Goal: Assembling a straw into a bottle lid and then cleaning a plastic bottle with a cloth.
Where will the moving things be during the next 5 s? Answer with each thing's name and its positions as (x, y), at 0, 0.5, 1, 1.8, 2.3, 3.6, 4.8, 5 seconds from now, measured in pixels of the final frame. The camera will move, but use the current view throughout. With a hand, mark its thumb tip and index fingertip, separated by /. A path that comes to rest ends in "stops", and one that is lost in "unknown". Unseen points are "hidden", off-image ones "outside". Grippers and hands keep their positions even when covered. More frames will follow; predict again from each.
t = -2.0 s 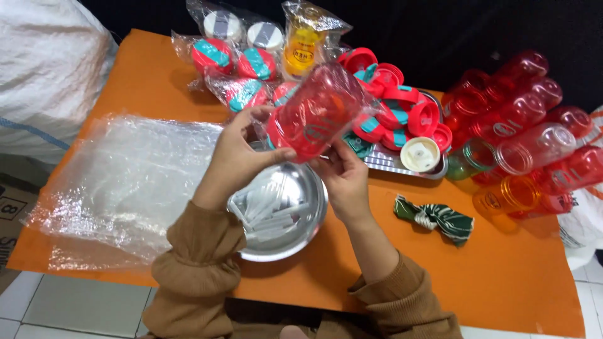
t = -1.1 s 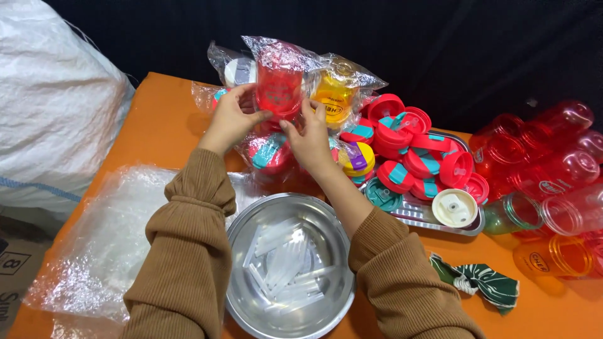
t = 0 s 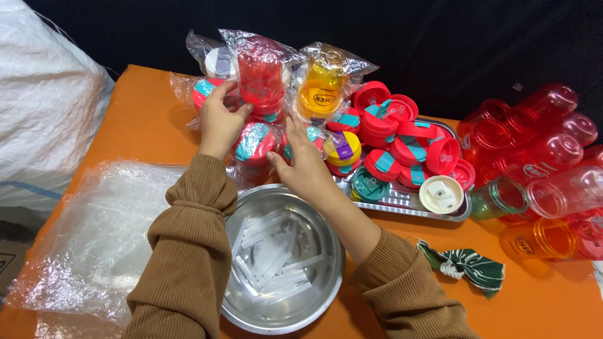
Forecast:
clear plastic bottle: (567, 193) (567, 193) (567, 193) (567, 193) (573, 188) (454, 246) (377, 226) (372, 227)
green and white patterned cloth: (463, 266) (463, 266) (463, 266) (463, 266) (463, 266) (463, 266) (421, 242) (401, 233)
left hand: (253, 109)/(235, 84) (263, 119)/(254, 99) (392, 230)/(390, 198) (521, 265)/(524, 250) (572, 220)/(578, 182) (428, 238)/(447, 223) (369, 218)/(393, 217) (367, 217)/(399, 213)
right hand: (268, 157)/(286, 118) (302, 175)/(303, 155) (387, 220)/(385, 208) (554, 270)/(541, 263) outside (464, 269)/(541, 269) (443, 267)/(446, 244) (429, 272)/(413, 243)

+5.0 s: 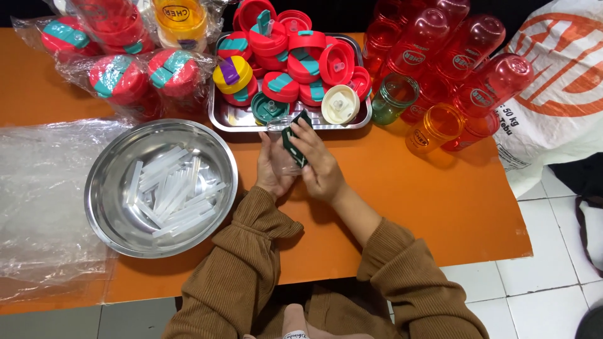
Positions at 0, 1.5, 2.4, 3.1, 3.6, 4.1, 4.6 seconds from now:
green and white patterned cloth: (296, 141) (289, 145) (283, 149) (288, 150) (305, 143) (292, 146) (296, 145)
right hand: (305, 162)/(288, 138) (281, 171)/(274, 158) (277, 173)/(270, 164) (280, 176)/(270, 166) (307, 164)/(299, 139) (284, 172)/(276, 160) (283, 173)/(276, 157)

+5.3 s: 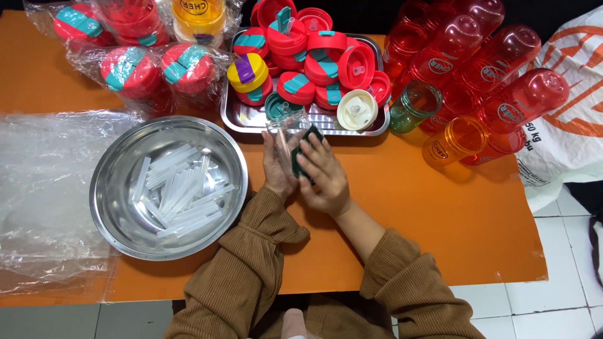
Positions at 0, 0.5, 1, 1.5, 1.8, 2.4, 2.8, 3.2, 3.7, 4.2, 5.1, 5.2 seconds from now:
clear plastic bottle: (291, 148) (302, 154) (302, 152) (301, 149) (296, 152) (301, 154) (294, 147) (295, 152) (300, 156) (300, 150) stops
left hand: (262, 133)/(293, 119) (274, 130)/(310, 124) (278, 135)/(303, 128) (279, 134)/(308, 127) (270, 130)/(310, 125) (281, 131)/(318, 130) (267, 130)/(309, 122) (271, 132)/(311, 124) (277, 133)/(317, 129) (270, 130)/(300, 116) (276, 131)/(296, 115) (273, 131)/(292, 114)
right hand: (299, 175)/(295, 155) (309, 180)/(307, 151) (297, 178)/(296, 155) (286, 188)/(281, 174) (308, 172)/(304, 147) (305, 181)/(298, 159) (286, 183)/(281, 168) (314, 175)/(304, 146) (309, 182)/(300, 158) (297, 178)/(293, 160) (306, 168)/(299, 146) (311, 165)/(307, 141)

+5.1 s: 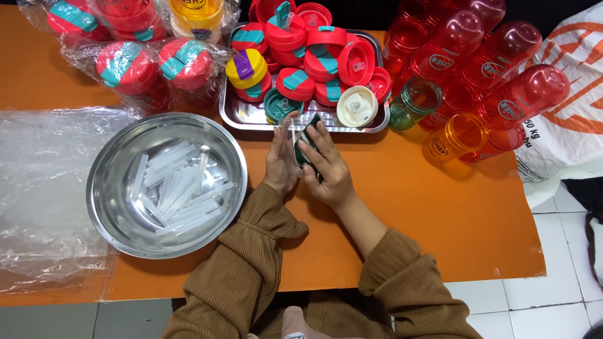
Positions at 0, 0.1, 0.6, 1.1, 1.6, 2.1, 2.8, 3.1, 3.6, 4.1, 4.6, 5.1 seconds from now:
clear plastic bottle: (298, 144) (299, 144) (299, 150) (302, 147) (293, 148) (298, 147) (296, 143) (300, 144) (312, 155) (311, 160) (290, 139) (282, 127)
green and white patterned cloth: (307, 148) (311, 149) (310, 149) (301, 152) (307, 155) (306, 151) (304, 151) (312, 156) (324, 175) (328, 179) (309, 180) (304, 162)
left hand: (275, 127)/(294, 111) (272, 127)/(291, 110) (276, 127)/(299, 114) (281, 132)/(308, 122) (264, 128)/(299, 113) (275, 130)/(299, 120) (271, 131)/(287, 112) (280, 138)/(296, 113) (302, 146)/(315, 118) (302, 146)/(313, 131) (257, 132)/(296, 117) (251, 132)/(298, 118)
right hand: (305, 164)/(298, 142) (311, 161)/(306, 137) (311, 168)/(303, 144) (289, 179)/(285, 166) (301, 172)/(300, 144) (300, 168)/(295, 148) (294, 165)/(294, 144) (306, 158)/(314, 133) (336, 146)/(323, 132) (326, 142)/(308, 148) (323, 141)/(306, 167) (302, 167)/(303, 147)

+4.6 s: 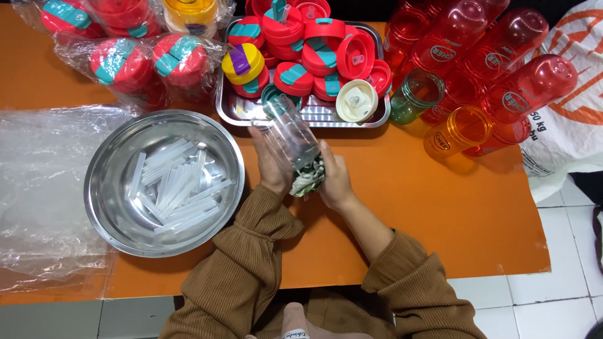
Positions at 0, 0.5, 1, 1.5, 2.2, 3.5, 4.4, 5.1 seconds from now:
clear plastic bottle: (287, 135) (280, 123) (294, 128) (302, 132) (281, 123) (298, 148) (305, 154) (303, 158)
green and white patterned cloth: (308, 176) (301, 158) (320, 142) (309, 151) (300, 155) (308, 155) (322, 175) (326, 175)
left hand: (253, 129)/(294, 112) (248, 129)/(296, 113) (263, 123)/(307, 119) (278, 124)/(314, 118) (250, 123)/(294, 115) (281, 132)/(308, 116) (298, 142)/(308, 127) (285, 135)/(315, 138)
right hand: (321, 136)/(305, 163) (300, 163)/(300, 143) (296, 155)/(325, 119) (293, 165)/(293, 142) (293, 163)/(299, 135) (297, 172)/(292, 142) (324, 137)/(322, 133) (331, 131)/(325, 130)

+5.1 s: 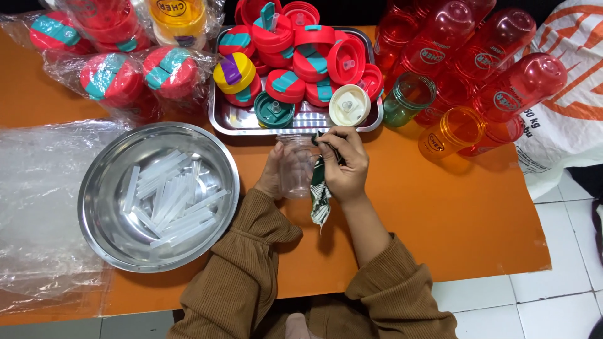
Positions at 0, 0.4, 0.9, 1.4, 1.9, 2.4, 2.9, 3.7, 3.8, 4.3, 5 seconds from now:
left hand: (278, 144)/(308, 145) (297, 149)/(314, 143) (283, 140)/(310, 138) (286, 147)/(308, 126) (288, 150)/(302, 128) (274, 145)/(308, 125) (298, 150)/(304, 121) (290, 146)/(306, 128) (285, 144)/(305, 133) (279, 143)/(306, 130) (285, 141)/(299, 127)
right hand: (323, 139)/(317, 139) (319, 146)/(314, 144) (326, 143)/(321, 142) (328, 140)/(324, 140) (313, 150)/(309, 150) (326, 142)/(320, 141) (311, 148)/(308, 148) (311, 149)/(307, 150) (314, 148)/(310, 149) (324, 137)/(320, 138) (319, 143)/(316, 142)

